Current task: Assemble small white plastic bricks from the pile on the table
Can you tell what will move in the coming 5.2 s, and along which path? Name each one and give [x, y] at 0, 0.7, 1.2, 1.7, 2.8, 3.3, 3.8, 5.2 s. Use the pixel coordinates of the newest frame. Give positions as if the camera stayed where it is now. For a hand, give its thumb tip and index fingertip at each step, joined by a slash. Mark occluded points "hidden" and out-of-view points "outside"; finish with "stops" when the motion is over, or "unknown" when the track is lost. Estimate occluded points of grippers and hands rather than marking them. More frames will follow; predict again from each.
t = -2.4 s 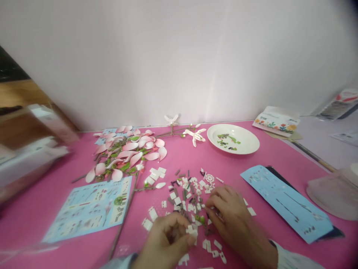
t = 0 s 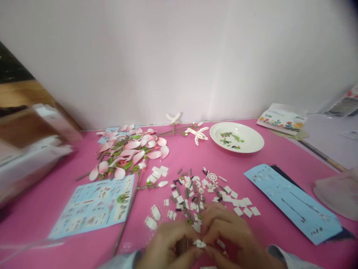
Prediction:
white square brick assembly: [200, 244] [200, 249] [200, 246] [203, 226] [199, 255] stops
left hand: [198, 250]/[199, 250] [200, 252]/[199, 262] [198, 239]/[198, 247] [182, 209]/[188, 217] [169, 200]/[175, 211] [167, 198]/[171, 216] [190, 219]/[188, 224] [196, 223]/[196, 219]
right hand: [207, 239]/[208, 251] [203, 247]/[209, 258] [205, 245]/[207, 249] [209, 227]/[208, 230] [210, 218]/[209, 232] [188, 249]/[197, 254] [199, 232]/[202, 239] [211, 197]/[213, 207]

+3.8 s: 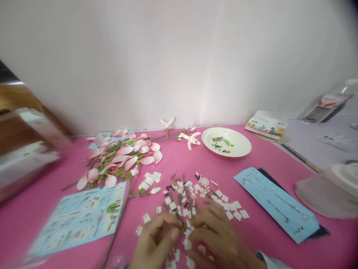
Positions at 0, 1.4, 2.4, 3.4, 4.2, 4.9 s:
white square brick assembly: hidden [186, 232] [184, 232] [187, 240] [191, 246] [190, 249]
left hand: [181, 226]/[180, 231] [187, 229]/[188, 225] [192, 233]/[187, 226] [195, 244]/[186, 240] [193, 255]/[189, 247] [194, 255]/[190, 247]
right hand: [190, 238]/[193, 245] [203, 202]/[204, 212] [197, 226]/[197, 229] [189, 238]/[192, 247] [192, 243]/[196, 249] [193, 247]/[198, 260]

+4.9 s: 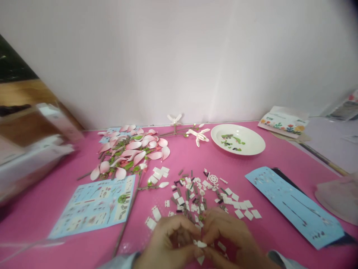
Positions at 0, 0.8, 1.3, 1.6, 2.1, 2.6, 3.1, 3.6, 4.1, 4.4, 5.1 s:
white square brick assembly: [200, 244] [186, 212] [187, 213] [188, 214] [191, 220] [192, 224] [196, 232] [198, 235] [197, 235] [196, 236] [199, 239]
left hand: [204, 250]/[199, 242] [189, 211]/[183, 220] [190, 214]/[184, 221] [190, 215]/[185, 221] [194, 226]/[190, 225] [198, 232]/[189, 228] [204, 242]/[194, 235] [205, 242]/[194, 240] [203, 237]/[196, 238] [199, 237]/[196, 238] [200, 233]/[194, 241]
right hand: [203, 242]/[208, 255] [206, 211]/[201, 217] [206, 214]/[204, 223] [204, 216]/[203, 225] [211, 219]/[200, 216] [204, 230]/[206, 235] [199, 233]/[207, 240] [199, 235]/[205, 240] [200, 237]/[206, 247] [200, 239]/[196, 234] [203, 241]/[198, 240]

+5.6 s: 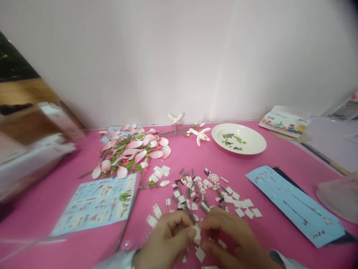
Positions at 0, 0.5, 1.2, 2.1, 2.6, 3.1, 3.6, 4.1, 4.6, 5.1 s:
white square brick assembly: [197, 234] [197, 236] [199, 237] [196, 241] [206, 222] [202, 239] stops
left hand: [200, 225]/[191, 236] [203, 234]/[192, 239] [193, 221]/[190, 241] [204, 238]/[190, 243] [197, 241]/[201, 245] [196, 250]/[200, 251] [182, 215]/[183, 224] [177, 206]/[178, 216] [159, 195]/[159, 194] [157, 191]/[157, 189]
right hand: [206, 237]/[204, 240] [206, 235]/[201, 235] [205, 235]/[203, 235] [204, 239]/[199, 240] [219, 222]/[214, 226] [220, 238]/[215, 242] [215, 237]/[210, 243] [211, 217]/[209, 224] [218, 236]/[219, 245] [216, 209]/[217, 219]

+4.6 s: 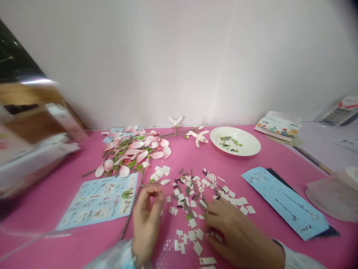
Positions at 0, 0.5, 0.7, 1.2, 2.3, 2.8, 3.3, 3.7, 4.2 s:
left hand: [160, 191]/[161, 190] [158, 188]/[159, 186] [151, 180]/[152, 176] [158, 180]/[154, 169] [155, 175]/[154, 169] [155, 173]/[155, 168] [156, 172]/[157, 166] [162, 173]/[161, 163] [194, 208]/[198, 192]
right hand: [215, 231]/[216, 238] [213, 206]/[214, 215] [213, 204]/[213, 213] [210, 206]/[211, 216] [210, 211]/[210, 222] [211, 212]/[210, 224] [211, 213]/[209, 223] [209, 207]/[209, 217] [205, 209]/[205, 219]

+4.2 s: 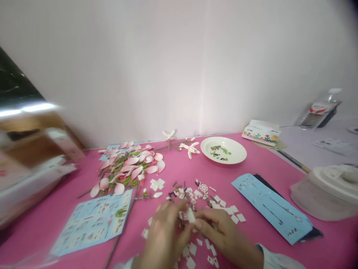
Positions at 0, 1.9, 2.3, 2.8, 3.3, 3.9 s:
long white brick assembly: [190, 215] [187, 223] [187, 221] [192, 229] [192, 232] [192, 233]
left hand: [185, 221]/[187, 204] [186, 221]/[183, 217] [186, 219]/[185, 217] [195, 232]/[193, 223] [195, 238]/[197, 229] [194, 237]/[194, 229]
right hand: [194, 220]/[195, 231] [229, 197]/[226, 204] [227, 202]/[226, 206] [197, 232]/[200, 234] [195, 232]/[198, 234] [193, 233]/[198, 240]

